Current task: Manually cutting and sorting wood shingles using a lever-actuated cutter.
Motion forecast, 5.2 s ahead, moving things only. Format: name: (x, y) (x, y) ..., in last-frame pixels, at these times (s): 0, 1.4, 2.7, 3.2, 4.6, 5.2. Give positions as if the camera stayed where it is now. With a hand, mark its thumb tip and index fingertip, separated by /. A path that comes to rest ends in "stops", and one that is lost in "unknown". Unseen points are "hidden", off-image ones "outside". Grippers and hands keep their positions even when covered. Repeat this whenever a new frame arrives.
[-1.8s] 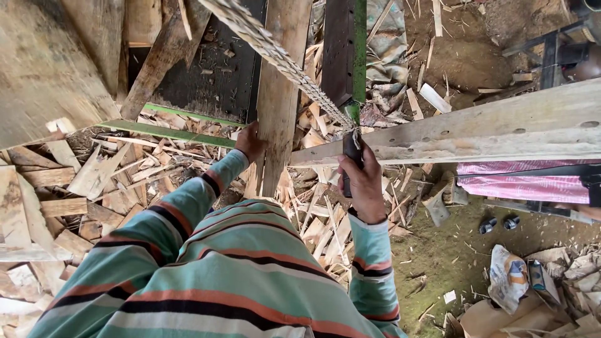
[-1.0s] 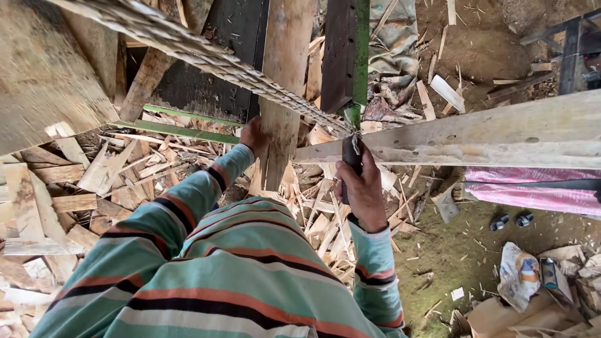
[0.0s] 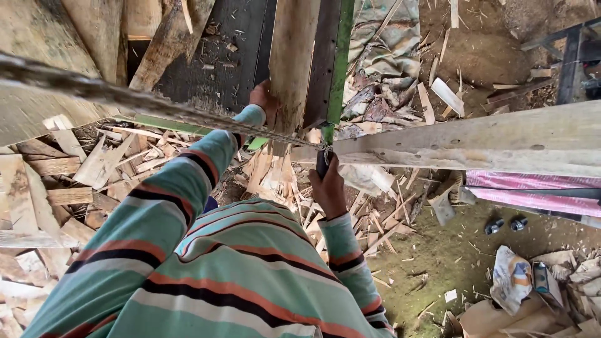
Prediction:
green cutter lever with black handle: (331, 94) (342, 84) (353, 102) (366, 93) (347, 98) (345, 97)
long pale wood shingle: (293, 66) (289, 79) (211, 51) (190, 46) (176, 81) (151, 100)
left hand: (281, 100)/(276, 82) (271, 92)/(280, 98) (221, 55)/(218, 54) (209, 58)/(211, 62) (144, 86)/(137, 68) (144, 129)/(155, 118)
right hand: (315, 168)/(334, 150) (271, 180)/(269, 171) (341, 160)/(349, 149) (355, 164)/(368, 144) (326, 166)/(334, 166) (327, 168)/(334, 171)

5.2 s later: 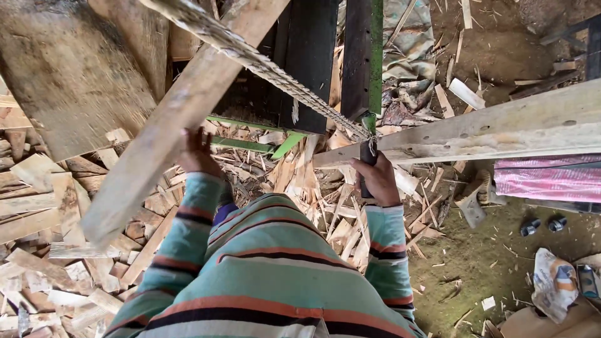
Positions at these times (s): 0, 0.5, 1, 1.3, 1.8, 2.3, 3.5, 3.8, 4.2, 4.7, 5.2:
green cutter lever with black handle: (366, 89) (360, 93) (365, 97) (362, 98) (367, 103) (377, 82) (317, 25) (326, 79) stops
long pale wood shingle: (183, 108) (158, 58) (198, 50) (214, 47) (224, 51) (198, 63) (201, 108) (130, 119) outside hidden hidden
wide weathered wood sheet: (70, 84) (70, 84) (70, 84) (70, 84) (70, 84) (70, 84) (70, 84) (70, 84) (70, 84) (70, 84) outside
left hand: (178, 135)/(187, 126) (43, 136)/(45, 108) unknown
right hand: (352, 160)/(359, 163) (350, 163)/(358, 159) (355, 158)/(365, 146) (353, 162)/(363, 151) (354, 168)/(367, 156) (376, 151)/(377, 154) (362, 156)/(347, 155) (309, 171)/(300, 175) (275, 192)/(275, 201) (237, 189)/(235, 185) (276, 196)/(274, 194)

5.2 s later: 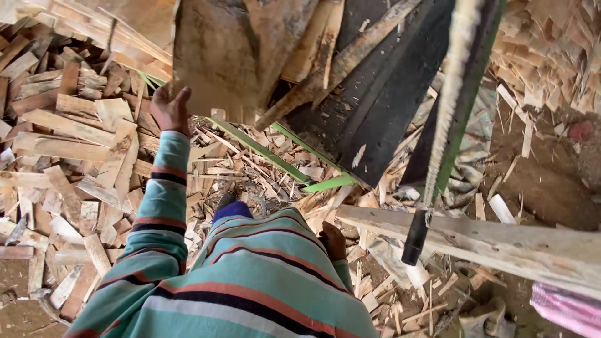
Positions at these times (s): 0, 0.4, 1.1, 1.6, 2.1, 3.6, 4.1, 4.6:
narrow bark-stained wood strip: (340, 66) (340, 66) (350, 108) (399, 150) (398, 206) hidden hidden hidden
wide weathered wood sheet: (216, 56) (229, 61) (249, 89) (251, 94) (291, 113) (229, 92) (310, 88) (348, 84)
left hand: (184, 87)/(166, 78) (200, 91)/(203, 79) (215, 138)/(218, 119) (218, 139)/(223, 119) (241, 158)/(246, 131) (158, 48)/(156, 48) unknown
right hand: (325, 222)/(322, 219) (313, 197)/(311, 192) (310, 149)/(304, 150) (356, 195)/(354, 192) (366, 216)/(377, 214) (366, 161)/(376, 144) (371, 206)/(370, 200) (344, 147)/(352, 137)

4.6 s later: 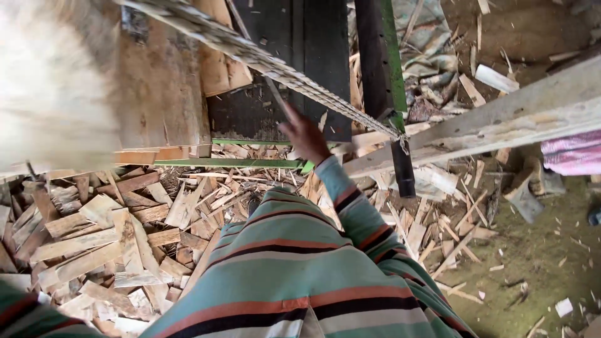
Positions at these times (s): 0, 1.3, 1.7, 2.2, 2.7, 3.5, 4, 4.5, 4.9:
green cutter lever with black handle: (387, 84) (387, 84) (387, 84) (387, 84) (387, 84) (400, 90) (413, 85) (417, 82) (426, 80)
wide weathered wood sheet: (258, 61) (350, 93) (353, 85) (354, 78) (331, 91) (325, 82) (330, 80) (309, 76) (312, 68)
tapered grey bark-covered wood piece: (56, 84) (313, 65) stops
left hand: (51, 122)/(49, 120) (332, 140)/(331, 130) (325, 139)/(343, 137) (338, 134)/(351, 128) (304, 139)/(304, 128) (301, 90)/(299, 88) (302, 88)/(297, 82) (293, 91)/(272, 74) (343, 96)/(325, 73)
right hand: (288, 122)/(291, 107) (344, 169)/(349, 147) (341, 150)/(353, 132) (354, 132)/(359, 130) (352, 150)/(345, 151) (390, 170)/(399, 156) (399, 165)/(410, 152) (392, 169)/(401, 166) (396, 167)/(407, 162)

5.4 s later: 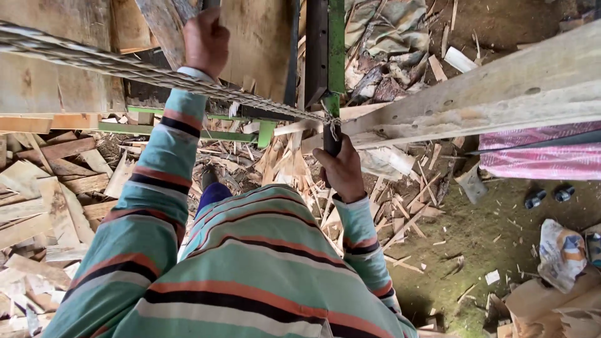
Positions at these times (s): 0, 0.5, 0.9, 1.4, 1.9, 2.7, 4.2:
green cutter lever with black handle: (327, 75) (325, 69) (323, 61) (322, 65) (330, 59) (316, 65) (317, 79)
wide weathered wood sheet: (258, 47) (274, 54) (280, 53) (282, 55) (285, 56) (250, 53) (198, 45)
left hand: (220, 26)/(220, 30) (256, 64)/(244, 35) (264, 70)/(248, 34) (270, 64)/(257, 37) (263, 62)/(254, 39) (231, 66)/(231, 55) (117, 39)/(116, 26)
right hand: (316, 149)/(328, 137) (317, 146)/(334, 123) (314, 143)/(333, 122) (315, 145)/(335, 121) (324, 137)/(343, 111) (309, 152)/(323, 135) (304, 161)/(319, 149)

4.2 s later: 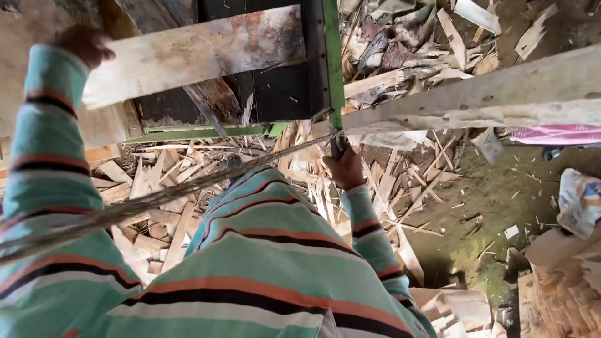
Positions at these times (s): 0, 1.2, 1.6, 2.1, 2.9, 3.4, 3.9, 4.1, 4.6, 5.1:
green cutter lever with black handle: (329, 75) (329, 106) (329, 106) (329, 106) (340, 87) (328, 82) (328, 88) (339, 85) (318, 88) (320, 81)
wide weathered wood sheet: (197, 54) (175, 198) (107, 221) (164, 139) (280, 65) (281, 64) (283, 66) (286, 71) (284, 71) (234, 79)
left hand: (117, 61)/(113, 47) (110, 261)/(116, 245) (31, 261)/(43, 235) (152, 184)/(145, 148) (277, 90)/(259, 68) (274, 86)/(250, 48) (275, 85)/(253, 47) (275, 86)/(252, 47) (271, 88)/(252, 52) (238, 131)/(221, 106)
right hand: (325, 161)/(337, 146) (254, 132)/(260, 116) (216, 137)/(216, 123) (208, 159)/(210, 157) (339, 150)/(350, 124) (328, 153)/(339, 129) (328, 154)/(339, 132) (341, 153)/(355, 124) (312, 160)/(324, 144) (318, 156)/(331, 140)

